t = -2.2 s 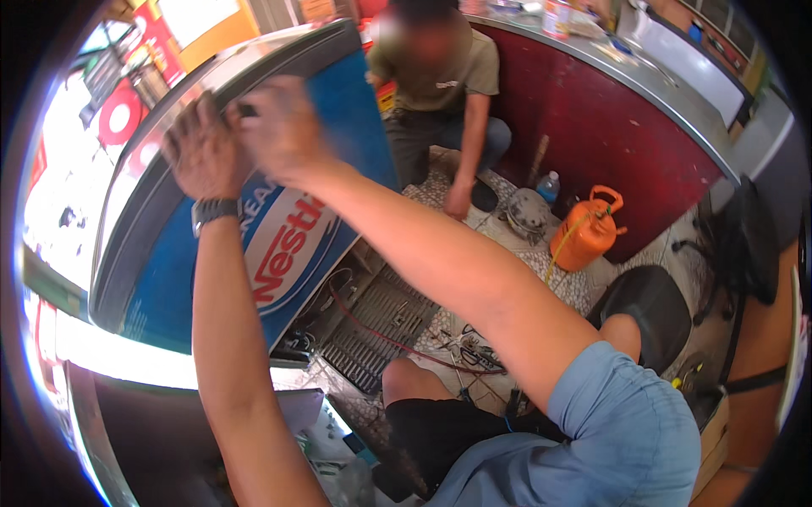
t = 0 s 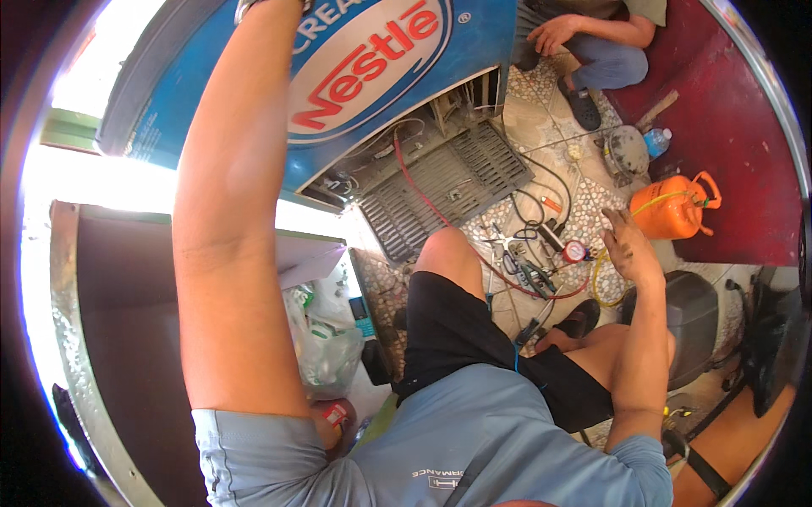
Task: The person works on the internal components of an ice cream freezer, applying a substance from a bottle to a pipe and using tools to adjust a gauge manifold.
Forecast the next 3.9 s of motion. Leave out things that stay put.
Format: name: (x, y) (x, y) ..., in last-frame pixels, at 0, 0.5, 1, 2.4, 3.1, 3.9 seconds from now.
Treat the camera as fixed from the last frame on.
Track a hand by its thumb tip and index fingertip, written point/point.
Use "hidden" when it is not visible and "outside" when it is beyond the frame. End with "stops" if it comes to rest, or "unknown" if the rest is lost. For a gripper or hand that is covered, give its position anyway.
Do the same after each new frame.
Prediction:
right hand: (606, 238)/(606, 214) (605, 265)/(604, 245) (606, 268)/(609, 249) (606, 250)/(606, 231) (605, 250)/(605, 234) (593, 249)/(595, 239)

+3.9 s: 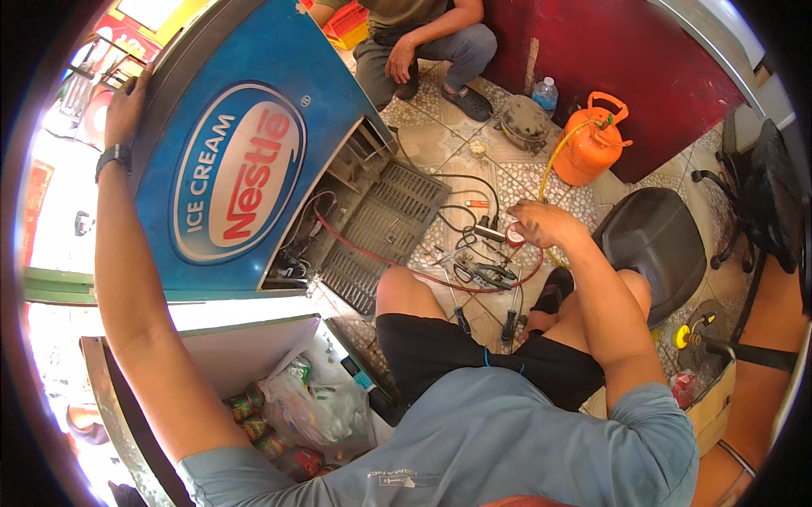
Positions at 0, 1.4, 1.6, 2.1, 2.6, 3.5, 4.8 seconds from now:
left hand: (150, 68)/(133, 79) (136, 82)/(138, 78) (134, 88)/(135, 82) (133, 86)/(135, 82) (139, 80)/(140, 81) (142, 77)/(140, 84) (145, 72)/(143, 88)
right hand: (514, 226)/(514, 216) (524, 235)/(521, 224) (529, 236)/(525, 224) (516, 233)/(511, 221) (512, 234)/(511, 219) (517, 231)/(518, 219) (529, 228)/(527, 215)

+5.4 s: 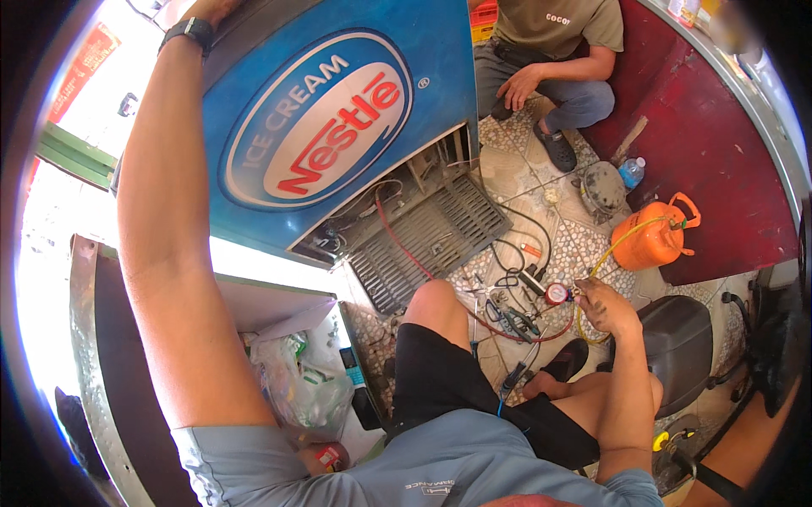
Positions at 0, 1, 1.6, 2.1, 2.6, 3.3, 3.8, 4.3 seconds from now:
right hand: (580, 297)/(580, 286) (576, 296)/(576, 281) (574, 292)/(574, 274) (571, 286)/(571, 270) (575, 290)/(576, 274) (632, 298)/(633, 281) (670, 347)/(681, 331) (668, 348)/(680, 333)

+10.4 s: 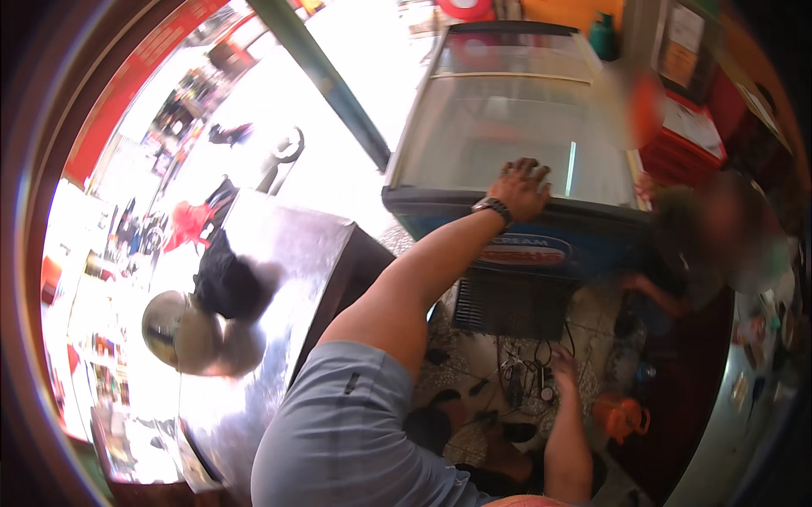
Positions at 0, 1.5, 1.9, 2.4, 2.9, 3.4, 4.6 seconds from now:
left hand: (521, 199)/(520, 182) (550, 196)/(555, 181) (538, 194)/(539, 180) (542, 195)/(543, 181) (544, 196)/(546, 181) (544, 194)/(543, 180) (552, 197)/(548, 186)
right hand: (531, 363)/(532, 358) (514, 456)/(515, 455) (538, 441)/(545, 437) (490, 332)/(495, 326) (610, 191)/(612, 179) (605, 195)/(608, 183) (612, 194)/(615, 184)

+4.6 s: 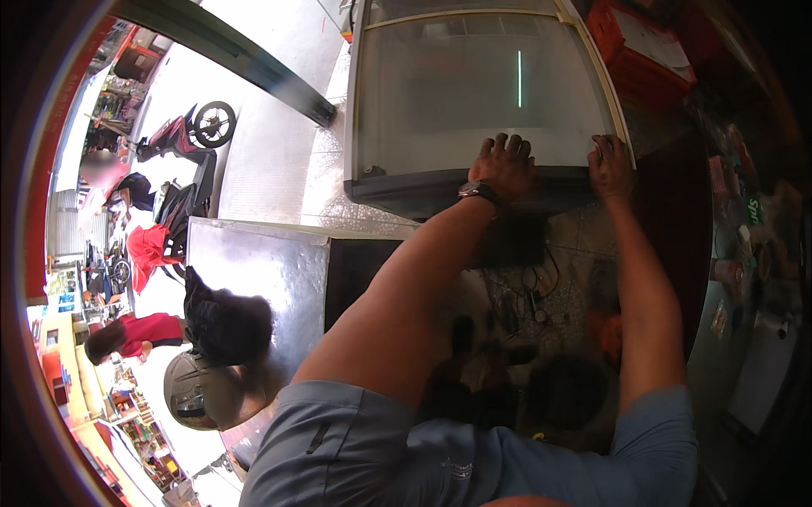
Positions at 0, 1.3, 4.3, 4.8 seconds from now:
left hand: (529, 161)/(523, 146) (519, 154)/(516, 140) (539, 170)/(532, 140) (527, 160)/(531, 129)
right hand: (592, 148)/(594, 136) (591, 147)/(594, 140) (543, 401)/(531, 403) (454, 419)/(446, 409)

